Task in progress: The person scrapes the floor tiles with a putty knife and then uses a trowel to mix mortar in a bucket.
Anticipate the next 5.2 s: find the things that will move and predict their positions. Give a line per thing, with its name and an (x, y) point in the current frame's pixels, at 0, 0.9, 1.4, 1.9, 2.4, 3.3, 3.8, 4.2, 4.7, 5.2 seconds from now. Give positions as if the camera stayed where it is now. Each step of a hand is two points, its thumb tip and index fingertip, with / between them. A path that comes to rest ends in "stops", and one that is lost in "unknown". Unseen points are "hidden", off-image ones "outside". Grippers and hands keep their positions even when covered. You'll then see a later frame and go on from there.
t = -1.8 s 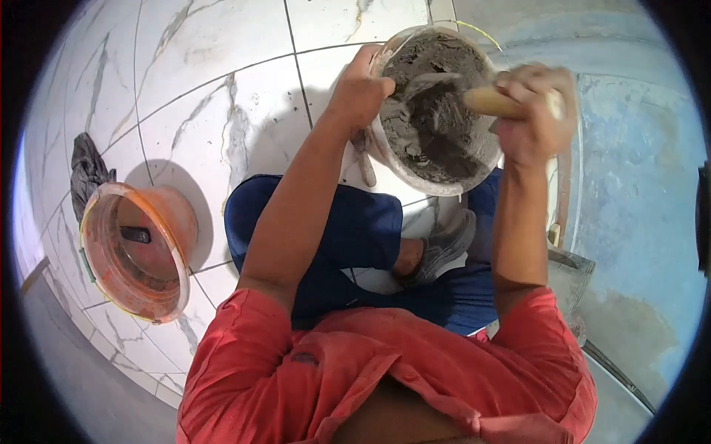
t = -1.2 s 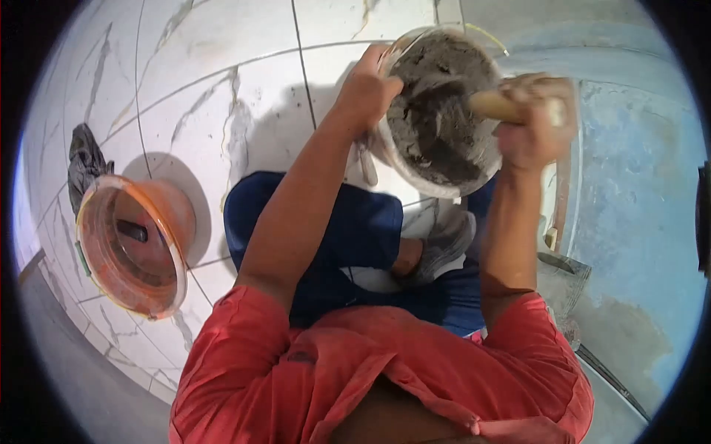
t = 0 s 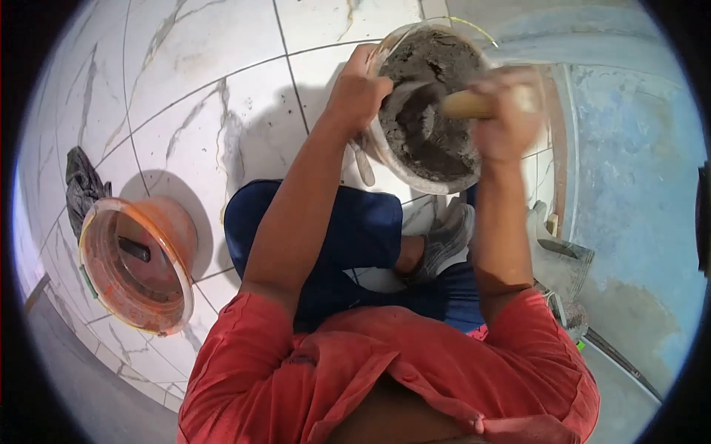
mortar-filled bucket: (428, 109) (430, 109) (432, 109) (437, 113) (440, 116) stops
wooden-handled trowel: (447, 102) (446, 95) (441, 93) (457, 121) (452, 120) (429, 125) (464, 150) (444, 132) (463, 147) (477, 117)
left hand: (384, 89)/(379, 58) (394, 64)/(391, 52) (394, 69)/(389, 57) (397, 62)/(396, 53) (391, 51)/(400, 58) (392, 55)/(397, 60) (395, 58)/(392, 59) (395, 58)/(393, 61) (393, 56)/(390, 62) (399, 90)/(403, 61)
right hand: (493, 88)/(501, 83) (468, 89)/(482, 88) (458, 118)/(468, 111) (484, 156)/(479, 134) (481, 152)/(471, 135) (467, 153)/(450, 137) (495, 182)/(484, 163) (463, 154)/(454, 134) (500, 188)/(486, 166) (497, 148)/(489, 127)

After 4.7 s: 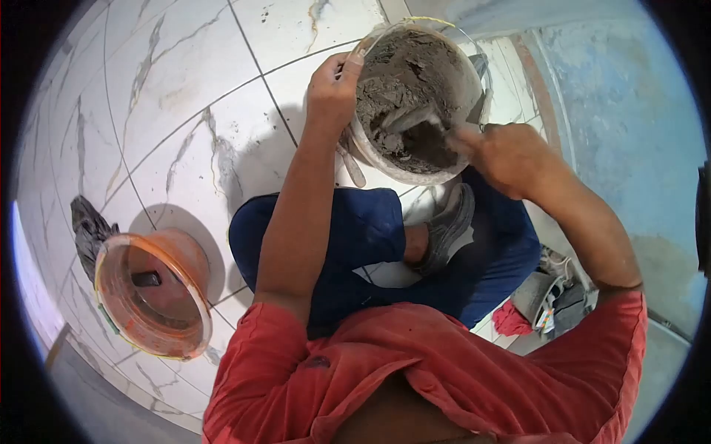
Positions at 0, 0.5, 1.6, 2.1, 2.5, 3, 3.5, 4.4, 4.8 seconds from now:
mortar-filled bucket: (413, 104) (414, 105) (412, 105) (415, 101) (412, 104) (417, 114) (422, 125) (419, 137) (418, 139)
wooden-handled trowel: (440, 125) (451, 95) (450, 73) (449, 65) (454, 58) (456, 116) (456, 117) (507, 163) (452, 178)
left hand: (355, 55)/(356, 61) (368, 85)/(367, 57) (368, 87)/(371, 57) (364, 87)/(363, 56) (364, 87)/(364, 62) (387, 102)/(383, 70) (406, 123)/(401, 82) (377, 115)/(375, 85) (377, 116)/(377, 85)
right hand: (485, 157)/(467, 140) (476, 121)/(465, 102) (476, 108)/(463, 83) (496, 92)/(467, 69) (486, 78)/(467, 61) (470, 146)/(469, 133) (477, 147)/(473, 128) (549, 188)/(534, 168) (483, 201)/(472, 187)

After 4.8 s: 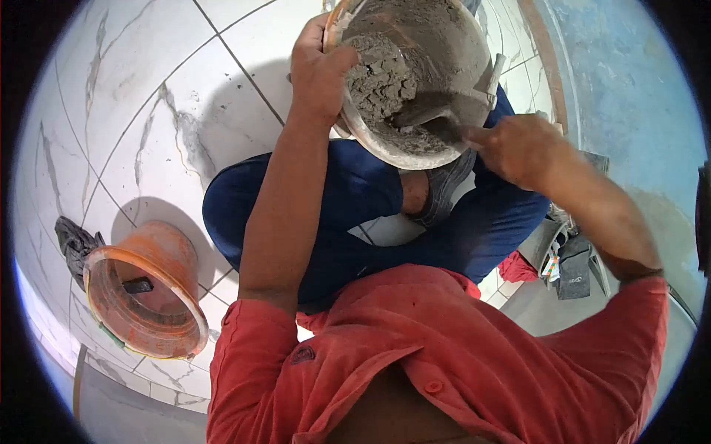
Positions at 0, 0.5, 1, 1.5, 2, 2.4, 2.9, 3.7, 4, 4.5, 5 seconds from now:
wooden-handled trowel: (453, 122) (467, 126) (440, 84) (438, 69) (472, 91) (428, 84) (415, 96) (420, 100) (438, 98) (459, 64) (426, 85)
left hand: (354, 54)/(351, 18) (356, 52)/(350, 19) (351, 53)/(347, 17) (348, 47)/(343, 17) (346, 46)/(342, 18) (349, 42)/(345, 11) (276, 20)/(279, 6) (175, 81)/(140, 102) (141, 110)/(115, 140) (271, 8)/outside (347, 53)/outside
right hand: (492, 149)/(477, 132) (511, 154)/(492, 136) (471, 110)/(466, 97) (463, 95)/(454, 80) (493, 116)/(491, 103) (482, 114)/(470, 91) (451, 117)/(448, 98) (458, 120)/(451, 96) (477, 119)/(474, 99) (488, 99)/(490, 83) (455, 119)/(449, 100)

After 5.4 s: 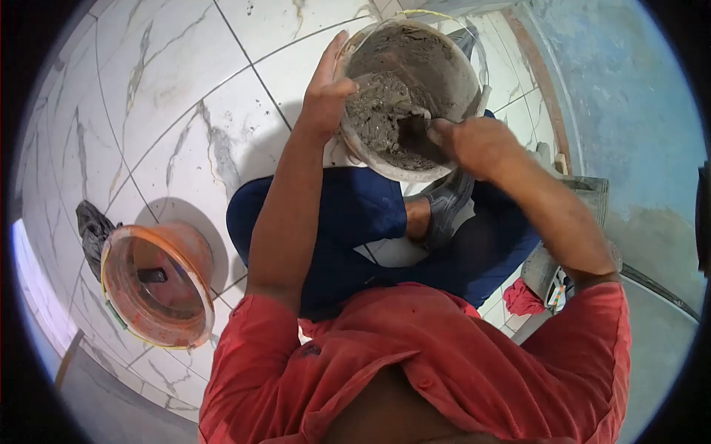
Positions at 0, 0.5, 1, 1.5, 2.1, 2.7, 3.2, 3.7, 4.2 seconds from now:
mortar-filled bucket: (409, 101) (406, 101) (408, 101) (406, 99) (406, 101) (405, 100) (403, 99) (414, 112) (415, 115)
wooden-handled trowel: (427, 120) (434, 112) (422, 127) (422, 115) (425, 123) (442, 110) (460, 108) (461, 103) (452, 150)
left hand: (358, 88)/(350, 35) (352, 85)/(343, 34) (354, 81)/(349, 29) (354, 77)/(348, 30) (354, 78)/(349, 30) (355, 78)/(346, 30) (377, 126)/(364, 113) (400, 189)/(389, 161) (400, 191)/(392, 162)
right hand: (455, 142)/(458, 135) (459, 133)/(459, 125) (447, 148)/(442, 137) (441, 125)/(443, 117) (453, 135)/(459, 125) (468, 117)/(473, 112) (479, 120)/(480, 103) (478, 138)/(471, 112) (466, 191)/(456, 152)

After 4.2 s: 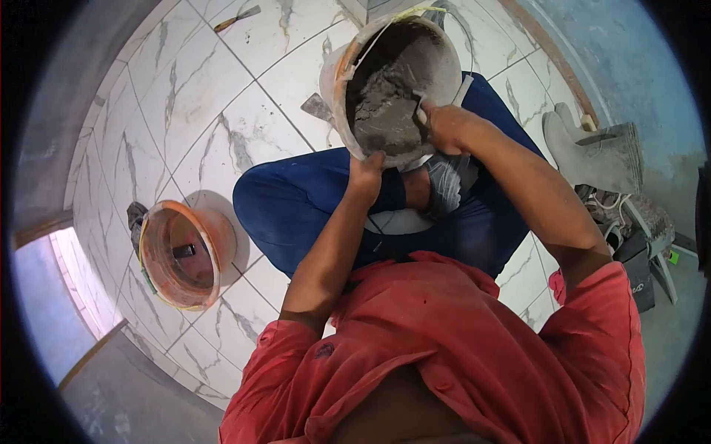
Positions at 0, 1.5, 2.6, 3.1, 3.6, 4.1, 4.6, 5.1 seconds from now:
mortar-filled bucket: (394, 89) (381, 85) (378, 79) (380, 84) (393, 89) (385, 86) stops
wooden-handled trowel: (420, 104) (418, 118) (404, 94) (398, 102) (414, 105) (401, 123) (395, 130) (397, 115)
left hand: (379, 153)/(371, 130) (361, 145)/(358, 127) (366, 140)/(363, 126) (363, 143)/(362, 131) (369, 144)/(360, 124) (364, 135)/(357, 116) (363, 139)/(363, 122) (362, 142)/(362, 127)
right hand: (444, 140)/(429, 107) (450, 155)/(432, 124) (430, 132)/(418, 103) (431, 134)/(415, 110) (441, 140)/(434, 122) (430, 159)/(420, 124) (425, 165)/(413, 135) (427, 142)/(415, 124)

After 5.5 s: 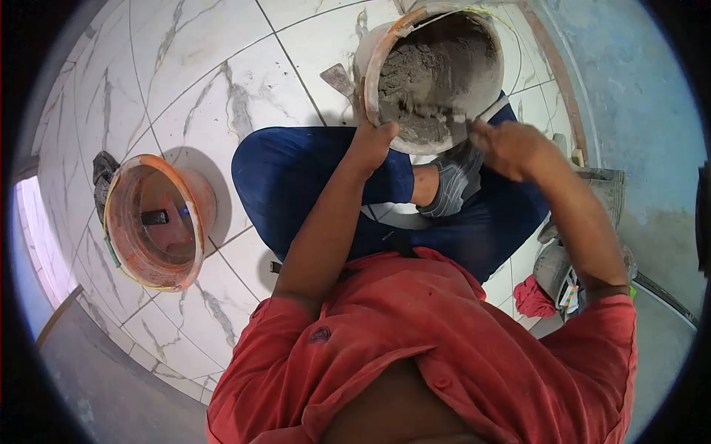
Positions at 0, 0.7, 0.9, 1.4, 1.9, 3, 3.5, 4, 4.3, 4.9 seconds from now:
mortar-filled bucket: (430, 79) (432, 77) (424, 71) (424, 69) (431, 86) (440, 94) (434, 87) (428, 78) (419, 71) (424, 76)
wooden-handled trowel: (460, 120) (450, 103) (469, 87) (435, 87) (461, 62) (448, 139) (451, 129) (443, 115) (446, 121) (454, 101)
left hand: (394, 126)/(394, 109) (395, 127)/(380, 96) (390, 122)/(376, 95) (385, 112)/(384, 97) (411, 139)/(381, 95) (416, 150)/(389, 97) (401, 139)/(397, 116) (390, 129)/(388, 108) (382, 122)/(384, 107) (389, 127)/(389, 109)
right hand: (490, 147)/(481, 124) (473, 138)/(467, 117) (484, 122)/(478, 91) (463, 132)/(444, 96) (479, 95)/(472, 73) (453, 169)/(454, 157) (476, 182)/(460, 146) (457, 141)/(451, 135) (473, 158)/(458, 129) (470, 133)/(461, 120)

